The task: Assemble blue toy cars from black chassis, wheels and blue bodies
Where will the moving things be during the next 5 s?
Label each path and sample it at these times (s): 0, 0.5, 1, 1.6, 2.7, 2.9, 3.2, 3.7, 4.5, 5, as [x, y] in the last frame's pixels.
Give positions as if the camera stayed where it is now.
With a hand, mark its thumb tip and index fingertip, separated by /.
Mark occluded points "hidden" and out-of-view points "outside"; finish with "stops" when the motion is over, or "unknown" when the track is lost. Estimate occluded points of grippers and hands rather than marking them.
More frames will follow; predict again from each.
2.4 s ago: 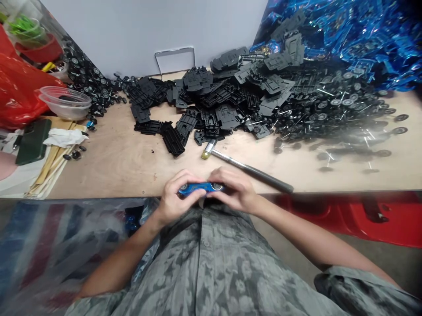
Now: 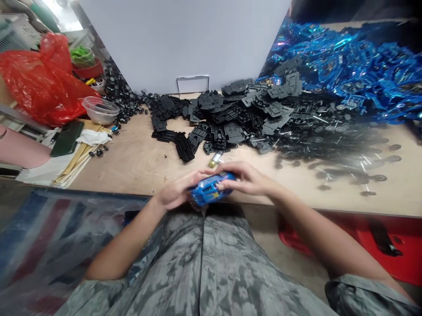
blue toy car: [211, 189] [210, 157] [209, 162] [202, 162] [205, 183] [205, 183] [203, 184] [208, 184] stops
left hand: [208, 178]/[215, 178] [199, 152]/[218, 148] [197, 157]/[214, 153] [197, 161]/[208, 151] [210, 185]/[207, 179] [209, 183]/[207, 181] [201, 174]/[204, 167] [209, 192]/[211, 179] [208, 192]/[211, 181] [208, 192]/[210, 188]
right hand: [215, 185]/[212, 178] [211, 191]/[204, 168] [218, 193]/[199, 189] [214, 191]/[200, 186] [210, 191]/[210, 178] [209, 188]/[210, 180] [216, 191]/[208, 184] [215, 189]/[212, 176] [217, 190]/[215, 181] [221, 191]/[212, 184]

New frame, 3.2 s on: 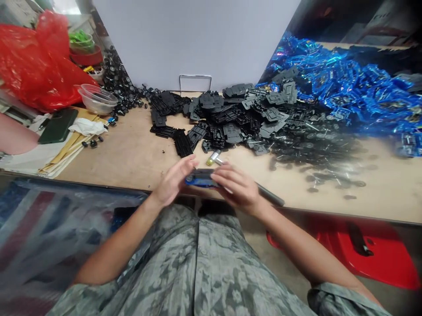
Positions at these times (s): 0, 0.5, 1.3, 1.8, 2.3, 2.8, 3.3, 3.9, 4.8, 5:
blue toy car: [202, 179] [206, 180] [207, 182] [208, 179] [209, 179] [203, 175] [204, 180] [211, 192] [215, 197] [213, 194]
left hand: [202, 168]/[204, 162] [207, 187]/[210, 175] [206, 187]/[210, 177] [206, 187]/[209, 184] [206, 185]/[208, 183] [208, 180]/[199, 163] [213, 191]/[213, 174] [211, 203]/[216, 184] [212, 208]/[221, 190] [211, 206]/[219, 190]
right hand: [214, 187]/[207, 179] [213, 185]/[211, 172] [215, 186]/[213, 177] [218, 187]/[211, 179] [215, 183]/[212, 176] [214, 179]/[210, 174] [217, 193]/[221, 164] [222, 198]/[219, 188] [222, 202]/[217, 193] [221, 202]/[221, 192]

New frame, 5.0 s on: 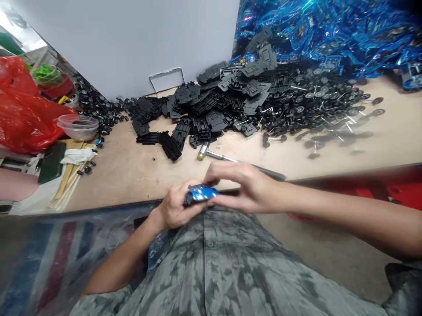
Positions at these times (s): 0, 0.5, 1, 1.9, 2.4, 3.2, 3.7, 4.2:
blue toy car: [202, 194] [201, 193] [201, 193] [204, 190] [197, 178] [187, 171] [192, 176] [191, 175]
left hand: [206, 205]/[208, 188] [206, 204]/[209, 188] [205, 203]/[207, 186] [209, 199]/[210, 185] [202, 191]/[204, 173] [181, 177]/[174, 157] [191, 184]/[192, 177] [194, 183]/[190, 181]
right hand: [208, 201]/[207, 191] [207, 197]/[202, 194] [209, 196]/[209, 192] [211, 193]/[204, 189] [214, 182]/[213, 172] [203, 178]/[203, 169] [201, 181]/[192, 175] [199, 179]/[193, 176]

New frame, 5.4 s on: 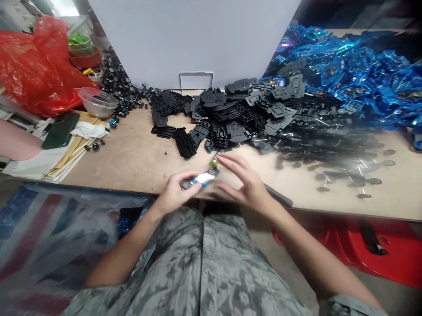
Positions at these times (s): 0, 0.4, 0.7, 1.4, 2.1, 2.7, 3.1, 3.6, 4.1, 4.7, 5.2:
blue toy car: [199, 180] [204, 186] [203, 186] [201, 186] [200, 186] [200, 186] [200, 187] [204, 186] [208, 189] stops
left hand: [205, 183]/[206, 173] [210, 185]/[209, 180] [213, 187]/[208, 179] [211, 189]/[201, 176] [209, 189]/[201, 175] [209, 190]/[200, 175] [209, 191]/[200, 175] [210, 190]/[201, 172] [212, 192]/[211, 185] [213, 189]/[210, 187] [211, 188]/[208, 185]
right hand: [214, 186]/[212, 165] [214, 183]/[210, 182] [216, 182]/[214, 190] [212, 185]/[210, 189] [212, 183]/[210, 189] [211, 184]/[211, 190] [211, 184]/[213, 190] [198, 179]/[202, 178] [214, 198]/[212, 184] [214, 195]/[213, 186] [215, 194]/[215, 185]

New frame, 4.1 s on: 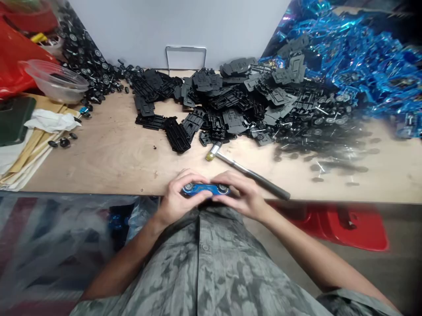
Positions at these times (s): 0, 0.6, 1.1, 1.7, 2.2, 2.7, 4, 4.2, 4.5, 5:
blue toy car: [205, 189] [206, 188] [208, 187] [218, 191] [211, 181] [208, 182] [205, 175] [205, 177] [202, 179] [199, 177]
small hammer with dark grip: [249, 172] [249, 172] [249, 172] [249, 172] [249, 172] [249, 172] [249, 172] [273, 184] stops
left hand: [210, 191]/[208, 184] [210, 188]/[207, 186] [209, 188]/[205, 184] [212, 175]/[208, 175] [212, 189]/[209, 174] [209, 188]/[212, 180] [208, 178]/[211, 161] [207, 178]/[208, 167] [201, 177]/[200, 172] [202, 180]/[197, 172]
right hand: [212, 198]/[210, 183] [213, 195]/[211, 185] [214, 194]/[212, 184] [238, 195]/[231, 173] [224, 186]/[223, 172] [218, 185]/[216, 176] [217, 191]/[219, 165] [211, 186]/[209, 166] [206, 189]/[208, 173] [205, 187]/[202, 173]

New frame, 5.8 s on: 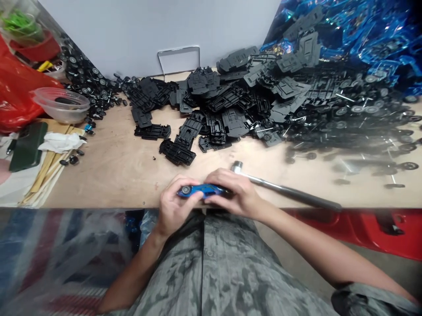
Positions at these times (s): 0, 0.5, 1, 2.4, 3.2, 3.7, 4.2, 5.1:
blue toy car: [203, 190] [207, 189] [209, 188] [190, 192] [187, 194] [189, 193] [191, 194] [193, 193]
left hand: [201, 192]/[200, 185] [202, 191]/[200, 185] [203, 191]/[207, 183] [199, 199]/[198, 183] [198, 198]/[190, 184] [195, 197]/[190, 186] [198, 202]/[199, 188] [200, 199]/[200, 188]
right hand: [205, 203]/[203, 187] [210, 202]/[207, 184] [211, 200]/[208, 188] [205, 192]/[205, 194] [185, 205]/[204, 194] [184, 202]/[193, 192] [207, 199]/[197, 194] [204, 194]/[199, 185]

